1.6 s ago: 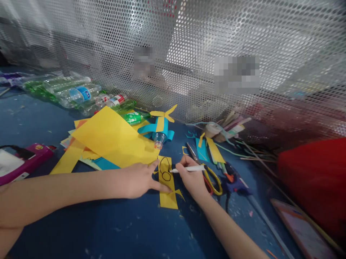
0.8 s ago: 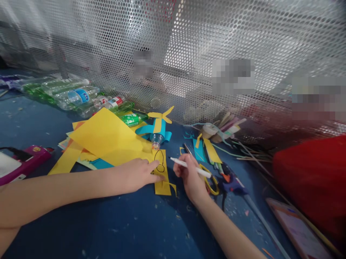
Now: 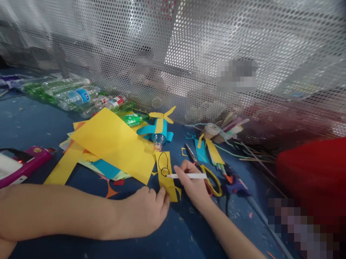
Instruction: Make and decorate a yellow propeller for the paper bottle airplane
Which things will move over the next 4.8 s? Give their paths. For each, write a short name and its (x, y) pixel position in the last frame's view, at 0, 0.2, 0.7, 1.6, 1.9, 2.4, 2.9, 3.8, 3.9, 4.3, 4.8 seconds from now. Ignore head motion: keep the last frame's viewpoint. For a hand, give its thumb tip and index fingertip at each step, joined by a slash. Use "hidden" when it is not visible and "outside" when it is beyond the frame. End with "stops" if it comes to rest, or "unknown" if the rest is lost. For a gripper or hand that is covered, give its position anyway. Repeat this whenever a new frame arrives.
white marker pen: (187, 176) (186, 175) (184, 175) (182, 181) (198, 180) (191, 191) (196, 174) (190, 179) (190, 179) (190, 182) (189, 184)
left hand: (159, 209)/(169, 194) (158, 207)/(168, 192) (158, 207)/(165, 197) stops
right hand: (174, 166)/(185, 176) (174, 165)/(183, 175) (169, 165)/(179, 174) (166, 176)/(177, 181) (177, 169)/(178, 175) (179, 190)/(181, 189) (189, 160)/(183, 162) (180, 169)/(189, 178) (181, 169)/(190, 179) (181, 175)/(190, 182) (177, 174)/(186, 184)

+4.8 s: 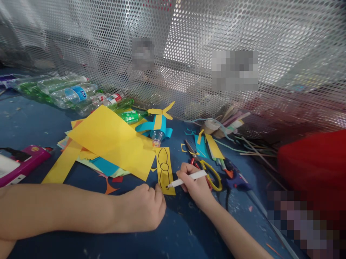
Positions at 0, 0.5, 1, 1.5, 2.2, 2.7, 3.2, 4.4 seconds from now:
white marker pen: (188, 179) (185, 180) (184, 180) (188, 179) (195, 170) (190, 173) (185, 166) (210, 153)
black marker cap: hidden hidden hidden hidden (156, 164) (160, 164) (162, 163) (206, 141)
left hand: (156, 202)/(163, 195) (154, 203)/(162, 195) (155, 203)/(162, 196) (155, 203)/(162, 195) (155, 158)/(158, 159) (160, 165)/(165, 158) (163, 164)/(160, 162) (164, 173)/(161, 152)
right hand: (176, 170)/(185, 180) (171, 174)/(181, 180) (172, 174)/(181, 181) (175, 173)/(186, 180) (190, 161)/(195, 169) (184, 162)/(191, 173) (186, 159)/(180, 163) (198, 163)/(202, 165)

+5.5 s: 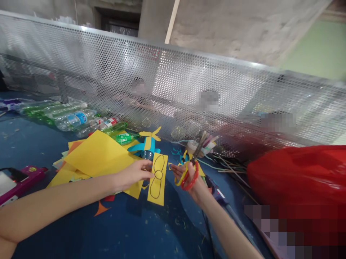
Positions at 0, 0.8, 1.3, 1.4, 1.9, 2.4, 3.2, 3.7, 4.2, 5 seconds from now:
yellow paper strip with propeller outline: (158, 178) (155, 162) (156, 163) (156, 162) (156, 162) (156, 161) (155, 161) (155, 162) (154, 163) (161, 171)
red and yellow scissors: (191, 164) (173, 177) (168, 181) (168, 182) (168, 181) (169, 179) (168, 179) (168, 180) (168, 180) (171, 180)
left hand: (156, 177)/(160, 170) (157, 153)/(157, 160) (155, 153)/(146, 162) (156, 153)/(145, 161) (156, 154)/(148, 163) (157, 154)/(152, 162) (156, 153)/(153, 161) (156, 152)/(154, 162) (155, 155)/(155, 160) (163, 160)/(161, 170)
right hand: (185, 160)/(178, 168) (169, 174)/(163, 185) (160, 184)/(165, 194) (161, 185)/(164, 193) (163, 181)/(169, 196) (164, 180)/(172, 196) (164, 181)/(173, 195) (164, 181)/(173, 194) (163, 183)/(166, 193) (167, 181)/(154, 180)

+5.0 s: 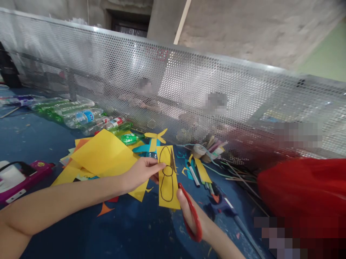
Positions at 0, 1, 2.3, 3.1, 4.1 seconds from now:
left hand: (170, 163)/(167, 174) (170, 166)/(167, 177) (168, 161)/(166, 162) stops
right hand: (173, 186)/(158, 183) (176, 182)/(170, 202) (172, 188)/(161, 197) (171, 187)/(156, 192) (172, 185)/(158, 196)

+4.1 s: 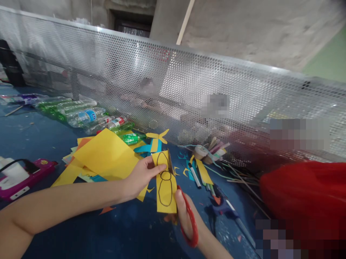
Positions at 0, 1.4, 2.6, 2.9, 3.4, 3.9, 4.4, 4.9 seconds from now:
yellow paper strip with propeller outline: (166, 179) (164, 179) (159, 178) (160, 181) (160, 185) (164, 188) (160, 187) (157, 184)
left hand: (170, 164)/(168, 163) (166, 159)/(166, 163) (164, 155)/(164, 160) unknown
right hand: (174, 185)/(160, 196) (173, 185)/(168, 203) unknown

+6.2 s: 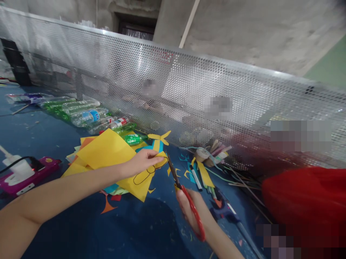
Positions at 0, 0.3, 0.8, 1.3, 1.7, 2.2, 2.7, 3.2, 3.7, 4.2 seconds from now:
yellow paper strip with propeller outline: (150, 171) (149, 174) (148, 178) (148, 179) (147, 178) (148, 178) (165, 172) (160, 153) (157, 149) (152, 155)
right hand: (176, 187)/(183, 205) (176, 188)/(176, 208) (176, 189)/(171, 205) (176, 188)/(175, 208) (175, 188)/(178, 208) unknown

